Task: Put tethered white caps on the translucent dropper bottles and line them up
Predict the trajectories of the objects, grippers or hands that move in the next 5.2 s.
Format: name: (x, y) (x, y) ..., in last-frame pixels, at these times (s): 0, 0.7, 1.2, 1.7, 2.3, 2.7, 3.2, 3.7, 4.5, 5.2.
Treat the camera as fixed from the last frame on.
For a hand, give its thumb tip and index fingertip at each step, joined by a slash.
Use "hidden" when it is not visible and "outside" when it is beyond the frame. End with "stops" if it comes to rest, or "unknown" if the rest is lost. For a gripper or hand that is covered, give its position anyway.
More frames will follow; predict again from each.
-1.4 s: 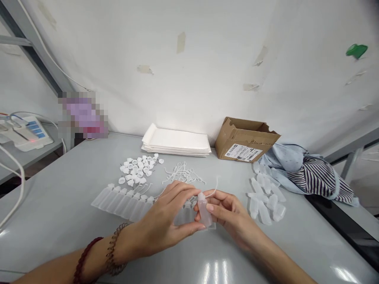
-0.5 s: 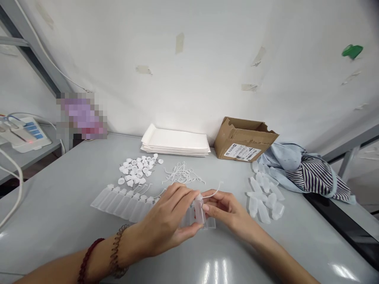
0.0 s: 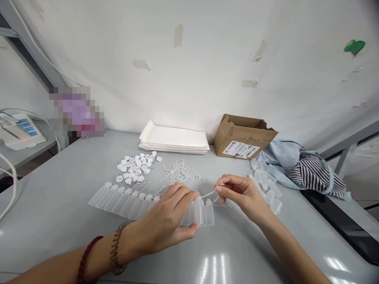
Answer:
translucent dropper bottle with white tether: (196, 211) (218, 213) (218, 210) (215, 213) (219, 207) (220, 206) (221, 207) (218, 211) stops
left hand: (195, 218)/(203, 199) (219, 226)/(220, 208) (222, 225)/(219, 205) (219, 228)/(217, 207) (221, 222)/(221, 201) (222, 219)/(222, 200) (222, 221)/(221, 203) (219, 224)/(217, 207) (218, 223)/(218, 209) (221, 230)/(219, 207)
right hand: (215, 187)/(216, 192) (232, 182)/(233, 187) (234, 186)/(233, 191) (234, 190)/(233, 194) (228, 193)/(225, 194) (223, 193)/(221, 190) (222, 193)/(220, 191) (225, 197)/(220, 196) (226, 201)/(217, 199) (228, 200)/(218, 198)

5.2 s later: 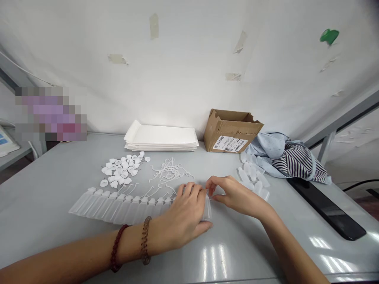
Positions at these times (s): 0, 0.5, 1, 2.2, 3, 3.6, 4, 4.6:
translucent dropper bottle: hidden hidden (241, 192) (228, 177) (211, 184) (208, 184) (197, 190) (191, 195)
white plastic cap tether: hidden hidden hidden hidden hidden (153, 172) (160, 176) (174, 181)
left hand: (211, 225)/(208, 202) (220, 225)/(211, 198) (162, 170)/(164, 173) (147, 170)/(156, 170) (144, 180)/(163, 178) (150, 168)/(151, 172) (159, 175)/(158, 162) (157, 178)/(153, 172)
right hand: (217, 195)/(207, 193) (225, 175)/(222, 176) (248, 189)/(238, 191) (228, 178)/(224, 177) (210, 184)/(206, 182) (205, 183)/(203, 182) (198, 193)/(193, 185) (190, 200)/(191, 192)

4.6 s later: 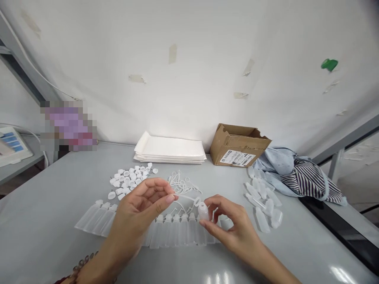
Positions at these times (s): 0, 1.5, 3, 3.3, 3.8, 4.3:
translucent dropper bottle: (203, 213) (204, 208) (197, 238) (191, 226) (190, 219) (191, 219)
white plastic cap tether: (188, 198) (194, 214) (215, 235) (206, 219) (203, 207) (204, 210)
left hand: (171, 195)/(166, 186) (187, 228)/(185, 229) (191, 245)/(200, 219) (189, 231)/(191, 209) (185, 221)/(192, 203) (186, 223)/(193, 203)
right hand: (202, 219)/(203, 211) (207, 216)/(203, 197) (204, 246)/(188, 226) (204, 232)/(201, 207) (213, 209)/(208, 216) (207, 222)/(205, 206)

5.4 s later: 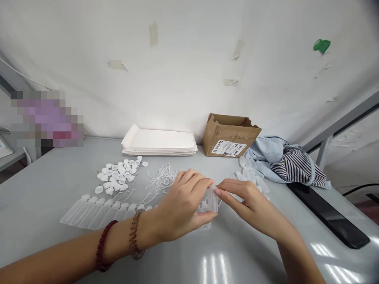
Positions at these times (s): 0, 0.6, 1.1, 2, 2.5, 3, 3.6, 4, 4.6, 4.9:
translucent dropper bottle: (212, 200) (219, 207) (218, 212) (215, 216) stops
white plastic cap tether: (216, 189) hidden hidden hidden hidden hidden (226, 210) stops
white plastic cap tether: hidden hidden hidden hidden hidden hidden hidden hidden (179, 168) (164, 163)
left hand: (214, 211)/(216, 190) (219, 220)/(218, 203) (223, 226)/(219, 208) (217, 228)/(215, 213) (215, 230)/(213, 213) (213, 229)/(216, 203) (185, 178)/(190, 174) (187, 179)/(189, 182) (180, 158)/(181, 160) (161, 156)/(162, 157)
right hand: (216, 190)/(220, 207) (226, 195)/(220, 205) (226, 196)/(220, 208) (222, 203)/(223, 218) (223, 203)/(221, 215) (224, 205)/(218, 213) (230, 181)/(225, 183) (239, 174)/(235, 168) (248, 189)/(240, 182) (249, 187)/(241, 186)

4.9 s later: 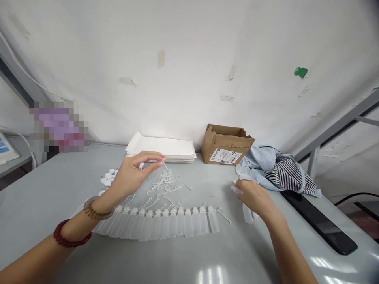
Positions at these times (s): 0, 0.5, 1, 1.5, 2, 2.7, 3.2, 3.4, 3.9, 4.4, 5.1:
translucent dropper bottle: (238, 191) (203, 193) (189, 206) (189, 208) (191, 208) (190, 208) (189, 209) (189, 209) (191, 209) (188, 217) (186, 215)
white plastic cap tether: (166, 168) (166, 174) (175, 195) (175, 198) (179, 205) (172, 220) (176, 219) (177, 219) (199, 192) (198, 195) (198, 200)
left hand: (164, 162)/(165, 162) (162, 175)/(161, 174) (174, 198)/(174, 194) (174, 192)/(176, 202) (181, 201)/(183, 197) (184, 201)/(187, 202) (183, 206)/(186, 202) (184, 207)/(187, 204) (183, 214)/(186, 195) (185, 228)/(191, 201) (183, 222)/(190, 201)
right hand: (245, 194)/(237, 192) (206, 194)/(199, 187) (193, 213)/(186, 200) (191, 214)/(184, 201) (192, 215)/(186, 199) (197, 214)/(181, 203) (193, 216)/(184, 200) (194, 216)/(183, 202) (193, 206)/(189, 200) (191, 211)/(186, 206) (200, 194)/(200, 196)

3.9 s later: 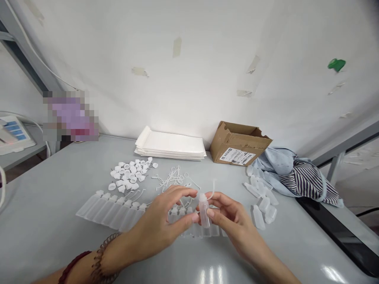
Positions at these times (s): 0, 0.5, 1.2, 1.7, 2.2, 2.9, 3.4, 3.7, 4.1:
translucent dropper bottle: (204, 211) (201, 219) (198, 217) (201, 218) (233, 222) stops
white plastic cap tether: (213, 193) (211, 196) (211, 202) (211, 201) (236, 200) (234, 207) stops
left hand: (195, 216)/(198, 195) (196, 231)/(205, 203) (193, 224)/(202, 203) (196, 226)/(206, 202) (233, 238)/(235, 214) (230, 235)/(229, 221) (228, 235)/(228, 222) (228, 235)/(227, 221) (226, 246)/(227, 214)
right hand: (207, 208)/(201, 201) (205, 214)/(198, 208) (215, 196)/(213, 198) (218, 194)/(217, 191) (238, 188)/(235, 186) (238, 197)/(234, 196) (237, 199)/(234, 199) (237, 200)/(235, 200) (241, 199)/(237, 204)

